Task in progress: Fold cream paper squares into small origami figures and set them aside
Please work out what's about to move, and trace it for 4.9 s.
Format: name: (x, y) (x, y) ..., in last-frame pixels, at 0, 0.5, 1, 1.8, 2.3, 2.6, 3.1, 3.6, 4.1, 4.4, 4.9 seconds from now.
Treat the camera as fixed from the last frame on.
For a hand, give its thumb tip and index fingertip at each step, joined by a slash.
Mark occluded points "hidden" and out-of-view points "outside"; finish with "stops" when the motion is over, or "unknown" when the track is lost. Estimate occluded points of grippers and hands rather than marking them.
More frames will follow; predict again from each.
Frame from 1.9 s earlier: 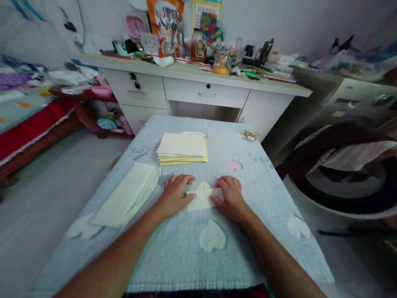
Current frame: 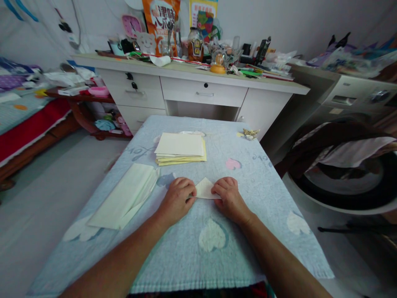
left hand: (194, 197)/(196, 198) (195, 197)/(196, 200) (197, 193)/(194, 195) (194, 188)/(191, 191) (194, 189)/(190, 191) (193, 189)/(189, 191) (198, 193)/(204, 193) (200, 200)/(206, 195) (201, 195)/(204, 196) (200, 191)/(200, 193) (189, 191)/(188, 188)
right hand: (219, 199)/(212, 196) (224, 198)/(221, 195) (219, 191)/(220, 194) (218, 187)/(222, 192) (219, 188)/(223, 193) (218, 188)/(223, 193) (219, 188)/(224, 191) (229, 183)/(227, 180) (208, 191)/(208, 190) (204, 191)/(208, 189) (202, 191)/(207, 189)

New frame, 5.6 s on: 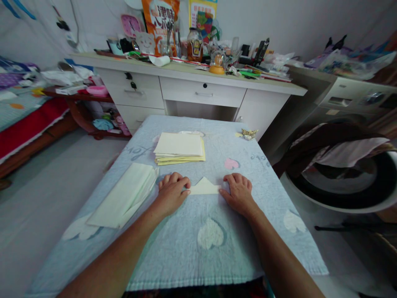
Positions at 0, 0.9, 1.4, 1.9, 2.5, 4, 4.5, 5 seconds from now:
folded cream origami paper: (204, 187) (205, 185) (202, 185) (207, 185) (202, 179) (198, 185) stops
left hand: (188, 192)/(189, 189) (199, 191)/(205, 186) (194, 185)/(194, 178) (209, 199)/(207, 188) (203, 193)/(199, 184) (193, 184)/(193, 179) (192, 187)/(195, 175) (198, 184)/(197, 176)
right hand: (221, 190)/(224, 181) (212, 192)/(210, 185) (210, 191)/(206, 192) (203, 191)/(209, 189) (200, 186)/(203, 188) (201, 186)/(205, 184) (201, 189)/(203, 187) (203, 186)/(203, 183)

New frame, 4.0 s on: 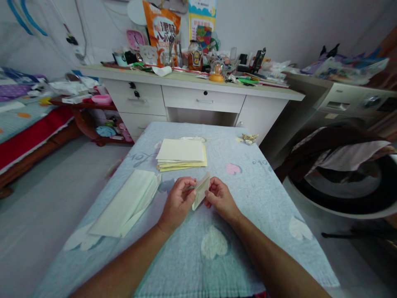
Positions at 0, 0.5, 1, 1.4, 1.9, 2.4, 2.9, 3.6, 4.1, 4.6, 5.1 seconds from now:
folded cream origami paper: (200, 191) (198, 194) (200, 194) (199, 193) (202, 196) (199, 205) (198, 210) (198, 212) (197, 212) (197, 212) (200, 214)
left hand: (196, 191)/(195, 185) (194, 194)/(198, 181) (201, 190)/(200, 182) (198, 190)/(197, 180) (200, 195)/(201, 183) (194, 196)/(200, 189) (198, 195)/(201, 192) (199, 196)/(205, 190) (199, 195)/(204, 190) (197, 195)/(201, 193) (197, 201)/(196, 204)
right hand: (203, 193)/(207, 190) (204, 196)/(206, 193) (205, 192)/(206, 189) (205, 191)/(203, 188) (210, 194)/(200, 186) (203, 195)/(199, 189) (205, 193)/(200, 186) (206, 190)/(204, 192) (203, 193)/(202, 194) (202, 195)/(204, 194) (200, 197)/(203, 197)

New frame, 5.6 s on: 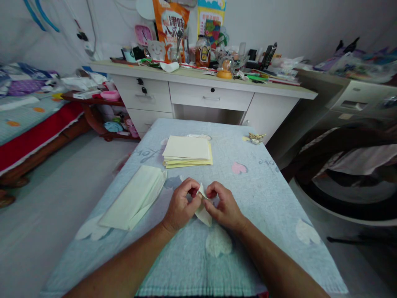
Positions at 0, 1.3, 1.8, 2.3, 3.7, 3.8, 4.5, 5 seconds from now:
folded cream origami paper: (203, 209) (207, 212) (207, 208) (207, 200) (204, 193) (204, 193) (200, 197) (201, 208)
right hand: (205, 203)/(208, 199) (207, 198)/(205, 199) (211, 196)/(209, 197) (214, 205)/(208, 182) (213, 198)/(207, 198) (213, 198)/(207, 197) (204, 203)/(205, 197) (209, 199)/(207, 200)

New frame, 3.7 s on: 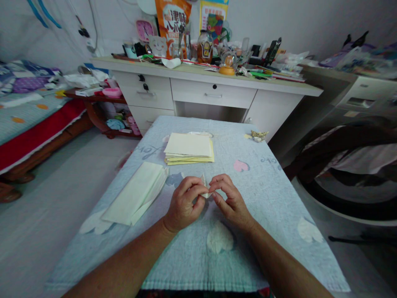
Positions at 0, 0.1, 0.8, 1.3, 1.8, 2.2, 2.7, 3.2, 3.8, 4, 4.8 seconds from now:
folded cream origami paper: (206, 190) (206, 190) (202, 193) (203, 204) (203, 207) (203, 207) (206, 206) (204, 206) (203, 197) (199, 195) (207, 192)
left hand: (201, 194)/(209, 193) (202, 195)/(209, 193) (200, 191)/(203, 188) (204, 191)/(202, 191) (203, 189)/(202, 190) (204, 188)/(205, 189) (203, 188)/(204, 186) (202, 189)/(205, 190) (201, 183)/(201, 186) (197, 181)/(197, 185) (205, 187)/(206, 191)
right hand: (214, 195)/(208, 194) (214, 194)/(208, 194) (206, 200)/(206, 194) (210, 195)/(209, 196) (210, 195)/(210, 197) (209, 193)/(208, 194) (211, 192)/(209, 193) (210, 192)/(206, 190) (216, 195)/(206, 183) (214, 207)/(200, 198) (211, 193)/(213, 181)

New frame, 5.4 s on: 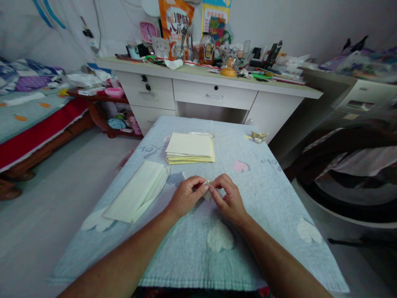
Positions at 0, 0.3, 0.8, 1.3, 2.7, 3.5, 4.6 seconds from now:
left hand: (208, 186)/(209, 189) (206, 185)/(206, 191) (206, 186)/(205, 190) (202, 186)/(204, 190) (210, 191)/(207, 180) (208, 190)/(206, 175) (206, 185)/(206, 186)

